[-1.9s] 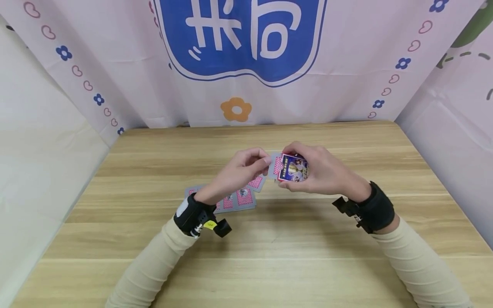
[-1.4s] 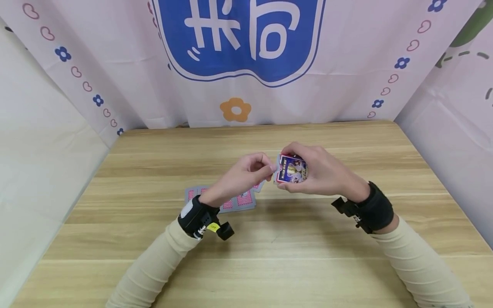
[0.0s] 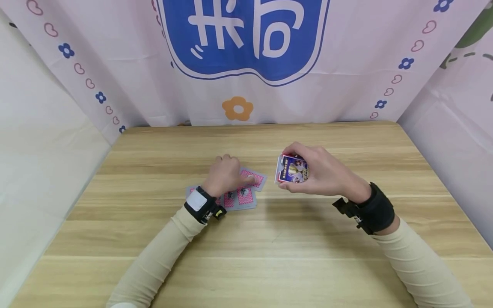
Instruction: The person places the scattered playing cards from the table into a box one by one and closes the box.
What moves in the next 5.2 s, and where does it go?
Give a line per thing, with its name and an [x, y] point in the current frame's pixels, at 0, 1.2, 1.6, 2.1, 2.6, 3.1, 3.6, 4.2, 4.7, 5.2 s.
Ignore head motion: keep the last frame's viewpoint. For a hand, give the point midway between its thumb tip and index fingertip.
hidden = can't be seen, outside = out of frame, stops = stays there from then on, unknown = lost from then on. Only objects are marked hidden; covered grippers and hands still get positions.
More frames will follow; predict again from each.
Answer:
pink-backed playing card: [251, 179] [251, 162] [256, 154] [260, 159] [262, 160] [271, 165] [278, 162] [277, 165] hidden hidden
left hand: [237, 181] [247, 159] [251, 147] [256, 152] [259, 153] [269, 160] [256, 154] [266, 164] [266, 167] [268, 172]

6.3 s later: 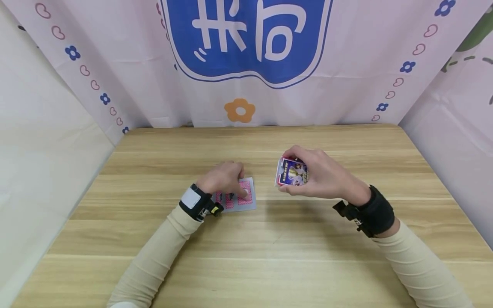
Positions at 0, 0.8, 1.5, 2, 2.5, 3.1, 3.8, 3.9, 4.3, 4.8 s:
pink-backed playing card: [244, 192] [254, 163] [259, 164] [265, 163] [271, 168] [280, 163] [278, 163] [279, 163] [278, 168] [284, 164]
left hand: [237, 189] [256, 157] [259, 154] [263, 153] [269, 159] [257, 154] [259, 156] [260, 156] [270, 166] [271, 167]

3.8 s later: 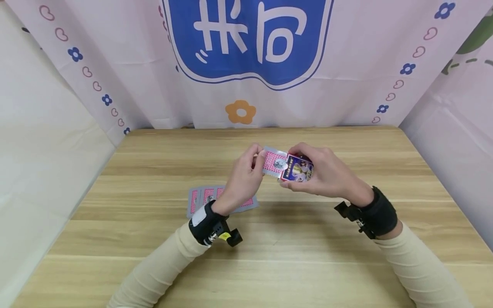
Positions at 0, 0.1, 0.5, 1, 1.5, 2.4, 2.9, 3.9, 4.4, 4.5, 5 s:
pink-backed playing card: [247, 203] [247, 203] [247, 203] [247, 203] [247, 203] [248, 194] [259, 164] [277, 159] [279, 156] [280, 155] [285, 157]
left hand: [260, 157] [260, 157] [271, 167] [271, 167] [260, 178] [237, 191] [252, 160] [263, 148] [262, 145] [261, 144] [263, 148]

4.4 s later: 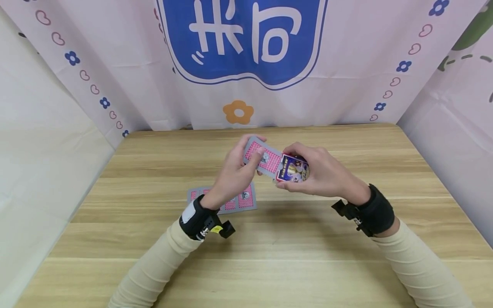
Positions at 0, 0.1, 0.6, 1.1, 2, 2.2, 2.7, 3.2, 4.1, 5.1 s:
pink-backed playing card: [263, 157] [264, 157] [267, 160] [270, 163] [277, 163] [278, 165] [279, 164] [277, 169] hidden hidden
left hand: [258, 145] [257, 144] [259, 148] [263, 152] [264, 160] [265, 164] [261, 161] [269, 170] [267, 175] [240, 192]

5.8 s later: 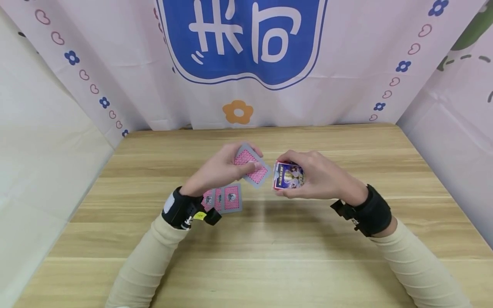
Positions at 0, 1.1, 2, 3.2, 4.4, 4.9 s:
pink-backed playing card: [252, 165] [260, 163] [275, 164] [278, 169] hidden hidden
left hand: [253, 162] [261, 155] [259, 155] [264, 174] [232, 193] [232, 192]

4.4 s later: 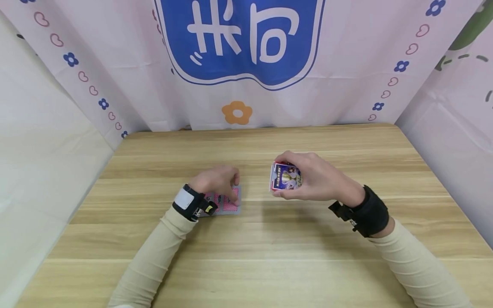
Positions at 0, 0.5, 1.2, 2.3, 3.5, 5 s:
purple illustrated card box: [287, 177] [285, 180] [285, 180] [287, 176] [294, 167] [291, 171]
pink-backed playing card: [230, 199] [231, 198] [247, 176] [256, 167] [273, 163] hidden
left hand: [231, 194] [231, 193] [249, 169] [256, 158] [252, 156] [267, 172]
right hand: [268, 179] [267, 181] [267, 182] [267, 179] [274, 168] [273, 173]

